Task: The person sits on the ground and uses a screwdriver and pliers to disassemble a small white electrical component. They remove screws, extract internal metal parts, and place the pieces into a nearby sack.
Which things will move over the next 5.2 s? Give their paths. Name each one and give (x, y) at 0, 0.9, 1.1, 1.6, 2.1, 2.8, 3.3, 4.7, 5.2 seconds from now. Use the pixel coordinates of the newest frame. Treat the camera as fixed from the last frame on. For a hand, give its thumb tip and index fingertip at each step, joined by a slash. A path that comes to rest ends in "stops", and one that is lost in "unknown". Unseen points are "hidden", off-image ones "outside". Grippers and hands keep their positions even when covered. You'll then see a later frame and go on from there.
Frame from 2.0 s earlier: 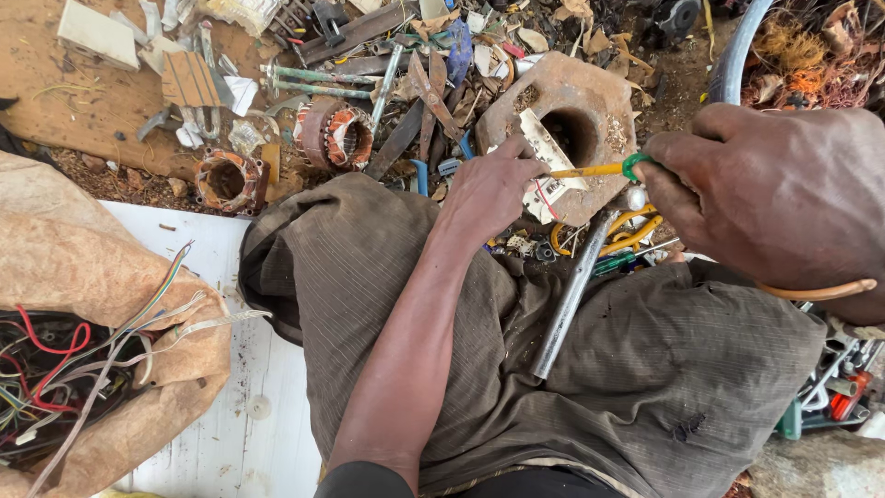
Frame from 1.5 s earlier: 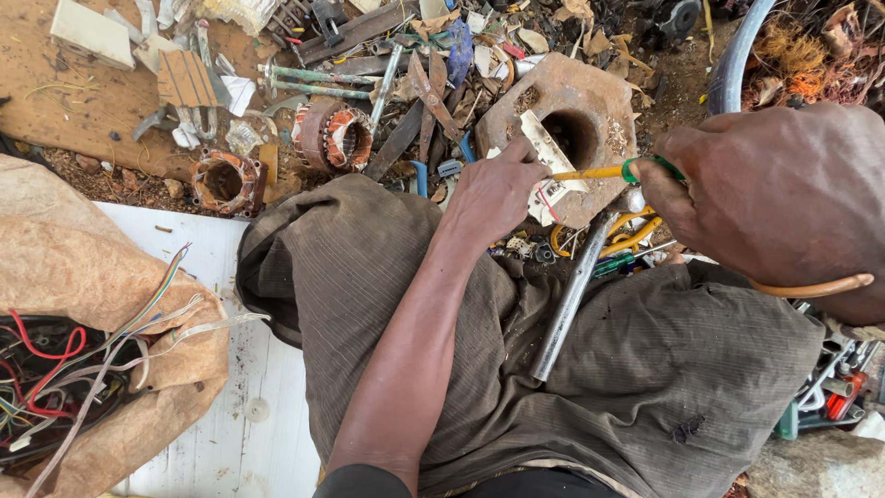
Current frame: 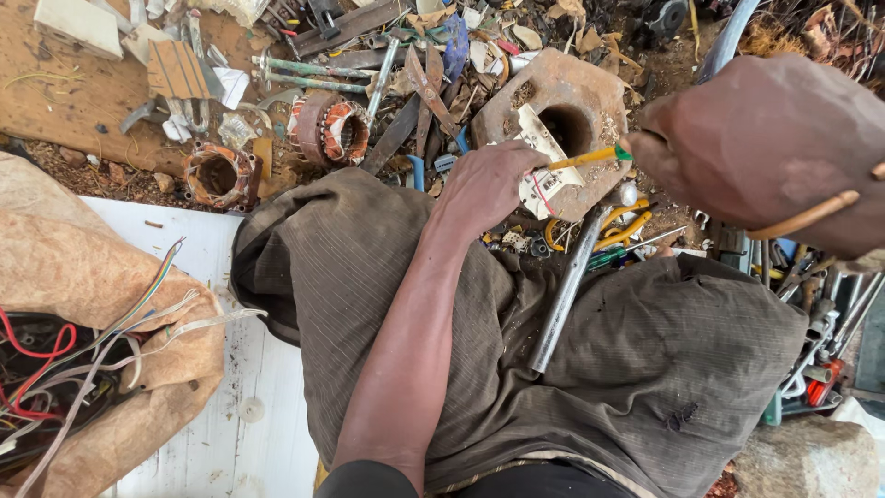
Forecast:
green-handled screwdriver with yellow shaft: (606, 154) (603, 150) (603, 150) (588, 151) (606, 163) (574, 154) (596, 165) (646, 198) (650, 202)
white electrical component with red wire: (546, 162) (547, 163) (547, 162) (546, 163) (547, 166) (545, 162) (539, 160) (507, 159) (504, 161)
left hand: (504, 175)/(542, 163) (515, 166)/(547, 158) (513, 167)/(546, 159) (542, 180)/(563, 162) (537, 171)/(565, 166) (555, 180)/(553, 158) (512, 175)/(531, 164) (514, 167)/(493, 159) (511, 158)/(486, 158)
right hand: (643, 151)/(690, 164) (641, 147)/(672, 127) (638, 145)/(671, 132) (612, 144)/(663, 140) (675, 212)/(622, 158) (606, 152)/(565, 120) (654, 164)/(621, 143) (680, 231)/(680, 224) (683, 235)/(682, 227)

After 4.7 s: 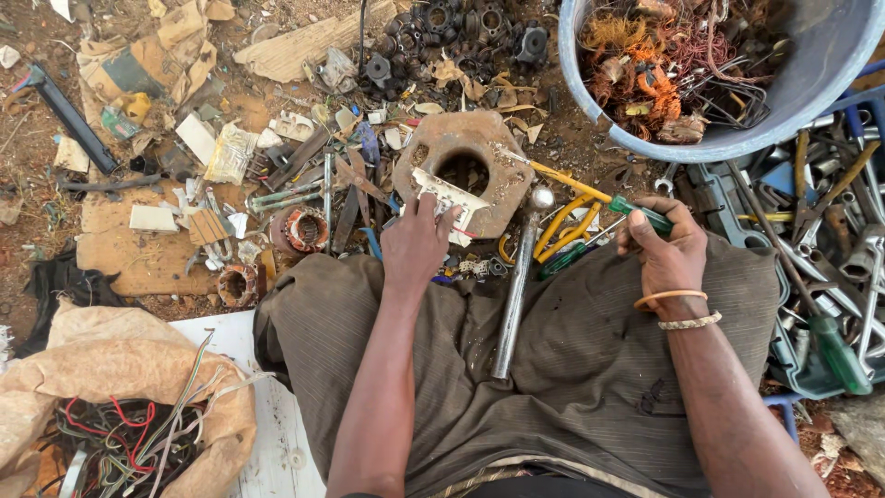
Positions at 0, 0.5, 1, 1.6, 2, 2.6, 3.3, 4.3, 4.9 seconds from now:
left hand: (452, 210)/(435, 209) (451, 203)/(433, 209) (453, 204)/(433, 212) (454, 229)/(444, 200) (454, 232)/(446, 204) (506, 270)/(509, 258) (504, 214)/(521, 170) (512, 215)/(515, 172) (501, 211)/(502, 183)

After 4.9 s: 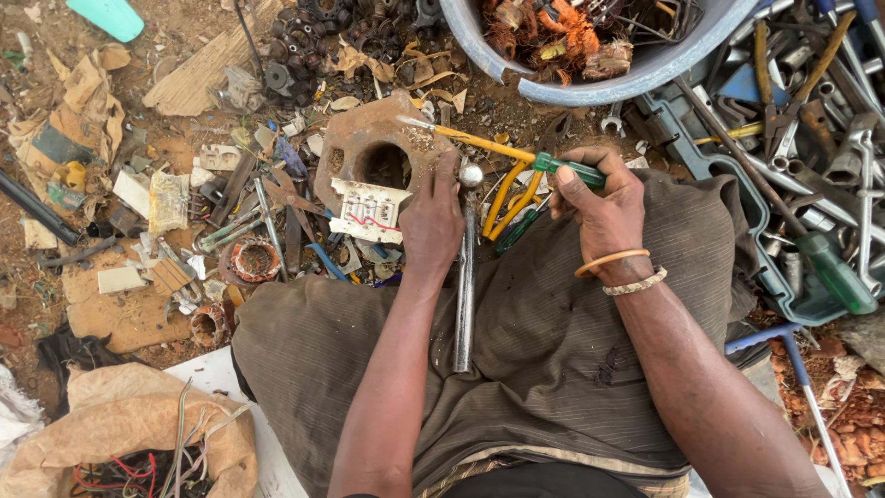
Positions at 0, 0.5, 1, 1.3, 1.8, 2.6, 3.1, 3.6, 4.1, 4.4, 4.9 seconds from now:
green-handled screwdriver with yellow shaft: (512, 152) (526, 125) (529, 125) (530, 141) (546, 151) (377, 184) (335, 198) (342, 196) (389, 175) (381, 185) (369, 180)
white electrical component with red wire: (369, 210) (369, 210) (369, 210) (369, 210) (374, 200) (396, 199) (396, 199) (399, 199) (408, 197) (406, 196) (395, 193)
left hand: (447, 189)/(440, 160) (373, 287)/(386, 305) outside (192, 485)/(155, 464) (380, 215)/(374, 195) (408, 205)/(415, 183) (409, 202)/(414, 181) (407, 202)/(419, 183) (408, 199)/(426, 182) (413, 201)/(426, 185) (409, 205)/(410, 180)
right hand: (562, 171)/(567, 159) (583, 161)/(593, 142) (580, 142)/(589, 134) (580, 153)/(586, 144) (595, 162)/(598, 151) (385, 172)/(397, 148) (348, 190)/(338, 170) (361, 192)/(343, 167) (398, 178)/(418, 141) (405, 169)/(386, 169) (372, 182)/(389, 130)

